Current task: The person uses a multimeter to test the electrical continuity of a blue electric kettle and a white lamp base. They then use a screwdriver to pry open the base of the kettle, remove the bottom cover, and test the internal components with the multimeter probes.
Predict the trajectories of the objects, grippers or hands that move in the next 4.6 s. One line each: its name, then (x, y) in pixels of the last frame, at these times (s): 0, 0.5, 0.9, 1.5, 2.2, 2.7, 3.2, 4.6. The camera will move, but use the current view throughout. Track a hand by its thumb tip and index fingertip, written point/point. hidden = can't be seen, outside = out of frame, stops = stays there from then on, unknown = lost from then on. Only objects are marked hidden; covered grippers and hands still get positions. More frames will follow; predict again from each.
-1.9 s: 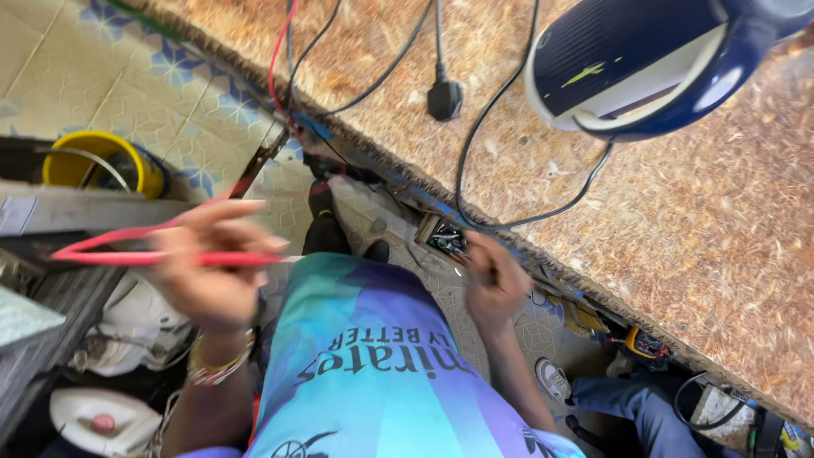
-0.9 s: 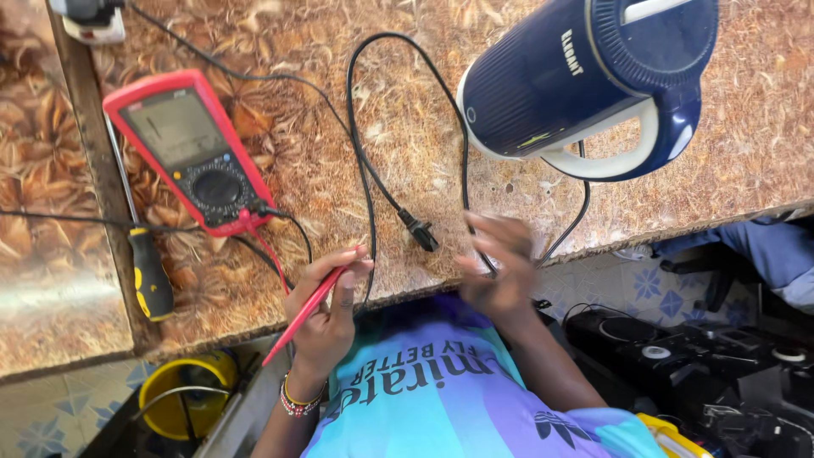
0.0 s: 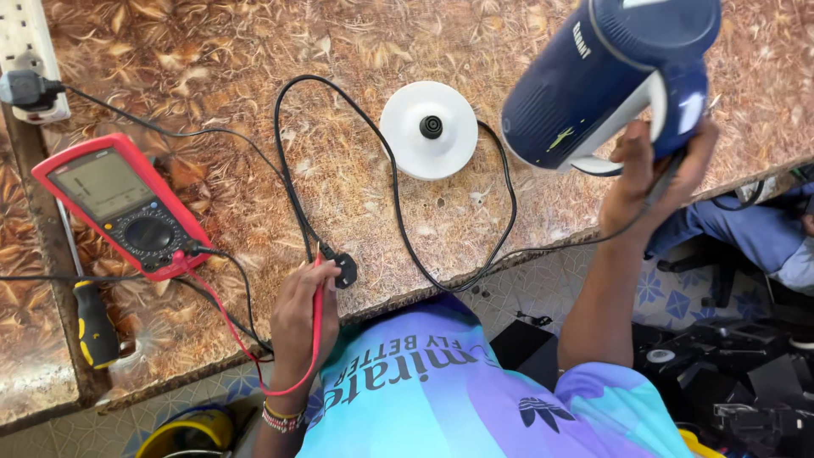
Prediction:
blue electric kettle: (608, 79) (579, 119) stops
round white power base with cord: (430, 130) (430, 130) (422, 119) (423, 175) (426, 184) stops
red multimeter probe: (318, 303) (325, 256) (305, 253) (304, 249) (303, 258) (307, 257) (309, 254) (304, 262)
black multimeter probe: (665, 178) (665, 218) (449, 132) (470, 183) (466, 187) (479, 172) (471, 181) (381, 244)
left hand: (332, 281)/(338, 271) (335, 238)/(338, 231) (311, 229)/(317, 224) (310, 217)/(306, 208) (320, 233)/(312, 229) (323, 232)/(318, 231) stops
right hand: (640, 122)/(666, 114) (672, 177)/(699, 171) (433, 127)/(422, 99) (447, 188)/(442, 154) (445, 182)/(443, 168) (459, 166)/(447, 168) (442, 174)/(438, 171) (352, 239)/(337, 229)

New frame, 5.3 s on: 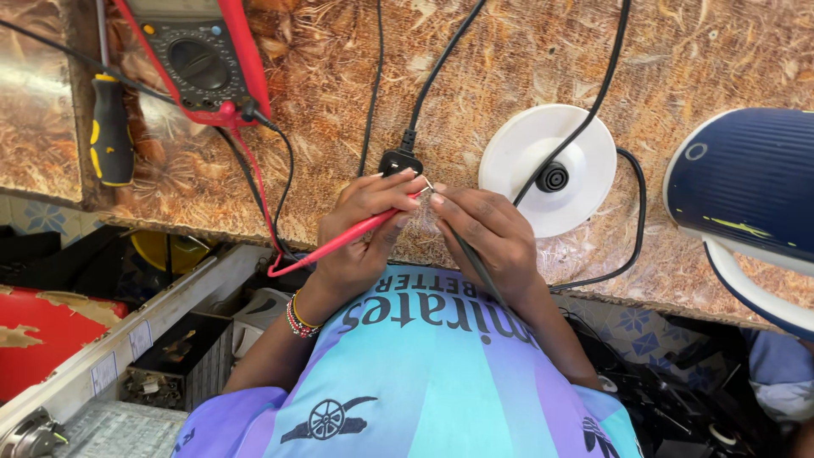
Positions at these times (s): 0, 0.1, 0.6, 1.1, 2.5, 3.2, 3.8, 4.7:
red multimeter probe: (369, 225) (340, 229) (140, 119) (202, 218) (376, 217) (375, 211) stops
black multimeter probe: (473, 258) (490, 253) (522, 231) (520, 265) (621, 232) (628, 235) (627, 238) (629, 228)
left hand: (413, 214)/(418, 207) (381, 205)/(391, 198) (214, 98)/(149, 75) (179, 144)/(133, 133) (419, 202)/(422, 179) (415, 195)/(418, 181) stops
right hand: (436, 217)/(427, 199) (452, 220)/(450, 198) (498, 208)/(501, 183) (496, 232)/(477, 194) (608, 214)/(603, 190) (613, 201)/(598, 183) (609, 206)/(589, 189) (614, 197)/(599, 183)

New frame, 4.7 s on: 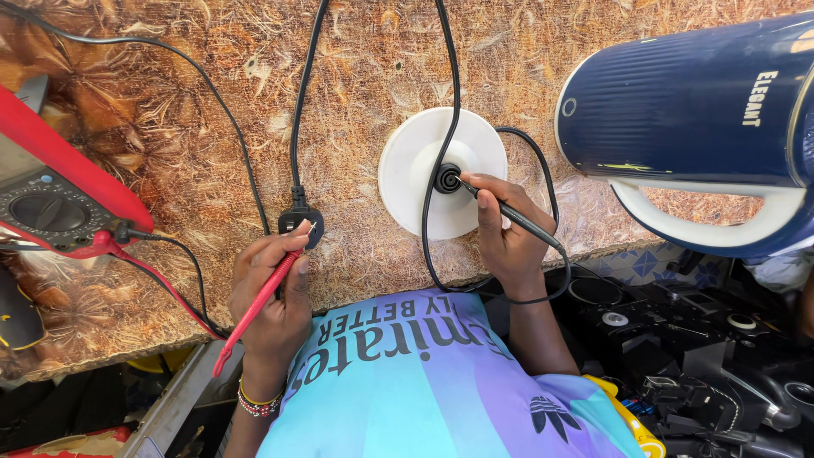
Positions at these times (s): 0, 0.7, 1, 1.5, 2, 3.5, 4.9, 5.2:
round white power base with cord: (443, 173) (443, 173) (443, 173) (443, 173) (443, 173) (443, 173) (370, 103) (331, 144)
red multimeter probe: (271, 284) (271, 292) (280, 288) (271, 297) (257, 305) (248, 293) (288, 278) (294, 326)
black multimeter probe: (514, 215) (516, 218) (520, 221) (516, 218) (521, 219) (491, 243) (392, 195) (537, 319)
left hand: (304, 255)/(304, 240) (305, 262)/(304, 244) (312, 262)/(309, 244) (306, 265)/(304, 244) (283, 273)/(288, 252) (277, 263)/(277, 248) (314, 251)/(316, 217) (325, 297)/(327, 276)
right hand: (490, 192)/(474, 181) (490, 193)/(473, 184) (490, 195)/(476, 189) (486, 197)/(471, 188) (494, 199)/(477, 184) (455, 218)/(449, 200) (346, 190)/(357, 147) (544, 307)/(508, 249)

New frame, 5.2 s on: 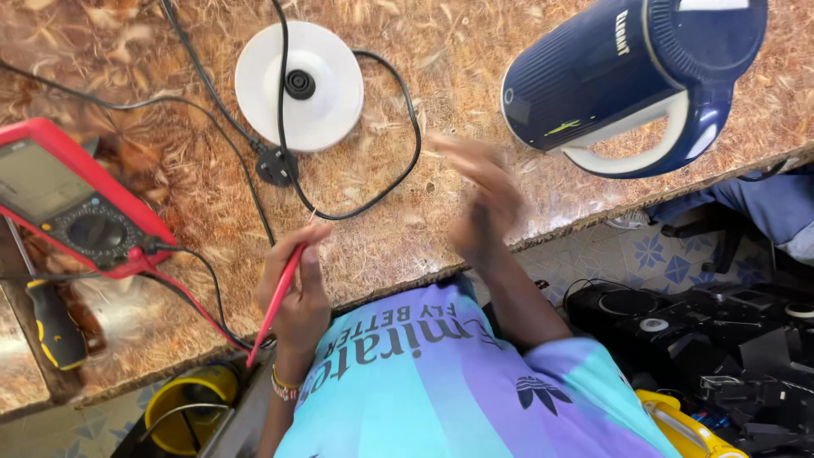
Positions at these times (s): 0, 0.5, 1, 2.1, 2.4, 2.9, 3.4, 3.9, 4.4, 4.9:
blue electric kettle: (633, 74) (622, 80) (489, 110) (469, 107) (469, 114) stops
red multimeter probe: (287, 275) (384, 273) (289, 248) (402, 240) (395, 235) stops
black multimeter probe: (481, 216) (639, 201) (611, 162) (544, 236) (516, 254) (472, 257) (470, 256) (591, 148) (554, 89) (551, 97)
left hand: (311, 248)/(312, 231) (404, 260)/(416, 260) (306, 220)/(313, 201) (433, 216)/(425, 211) (426, 210)/(419, 207) (421, 206)/(419, 203) stops
right hand: (479, 198)/(447, 167) (641, 149)/(677, 137) (590, 113)/(561, 98) (543, 246)/(562, 188) (498, 235)/(507, 211) (451, 228)/(459, 212) (454, 222)/(459, 209) (594, 105)/(582, 97) (521, 70)/(532, 57) (516, 74)/(540, 66)

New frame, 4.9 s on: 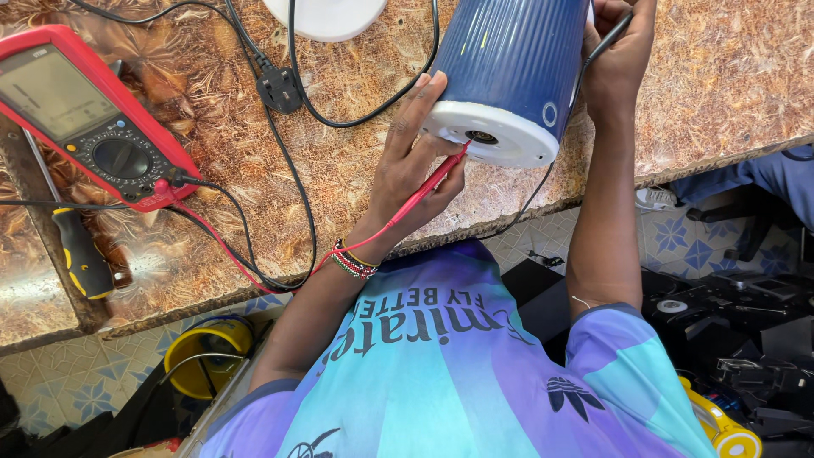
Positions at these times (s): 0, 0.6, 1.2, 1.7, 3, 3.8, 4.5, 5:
black multimeter probe: (610, 36) (664, 131) (517, 211) (513, 204) (519, 204) stops
right hand: (573, 9)/outside (700, 123)/(666, 64) (495, 173)/(506, 168) (493, 165)/(501, 163) (497, 167)/(503, 164) stops

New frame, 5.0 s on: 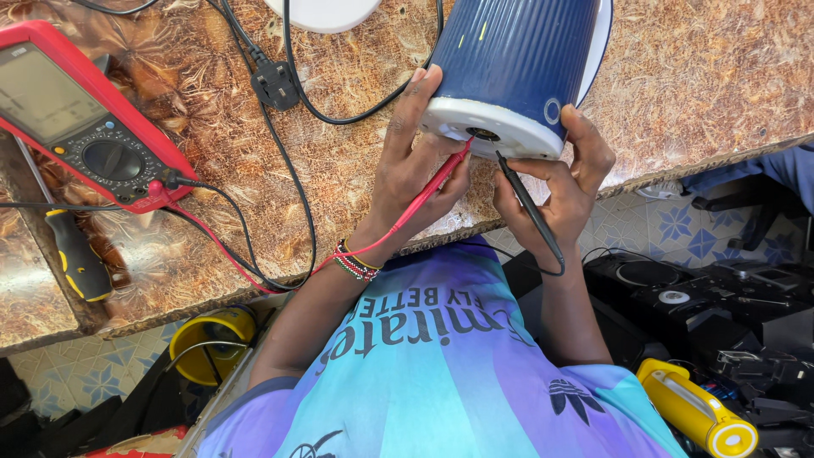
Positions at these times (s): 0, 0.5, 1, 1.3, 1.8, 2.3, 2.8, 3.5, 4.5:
blue electric kettle: (514, 69) (531, 77) (531, 77) (531, 77) (531, 77) (531, 77) (531, 77) (531, 77) (541, 81)
red multimeter probe: (438, 179) (411, 210) (399, 265) (378, 281) (350, 276) hidden hidden hidden hidden
black multimeter probe: (529, 206) (562, 232) (518, 282) (423, 268) hidden hidden hidden hidden hidden
black and yellow screwdriver: (75, 246) (75, 246) (75, 246) (75, 246) (75, 246) (75, 246) (75, 246) (172, 405) (530, 260)
left hand: (464, 145)/(463, 140) (443, 188)/(434, 181) (438, 269)/(451, 256) (412, 292)/(423, 247) (348, 254)/(366, 262) (343, 267)/(366, 261) (188, 323)/(232, 339) (194, 424)/(208, 393) (654, 94)/(646, 69)
right hand: (507, 166)/(512, 164) (534, 202)/(547, 189) (482, 252)/(476, 234) (420, 244)/(396, 216) (480, 263)/(464, 264) (602, 228)/(595, 226) (618, 165)/(596, 167) (637, 166)/(620, 165) (538, 281)/(539, 257)

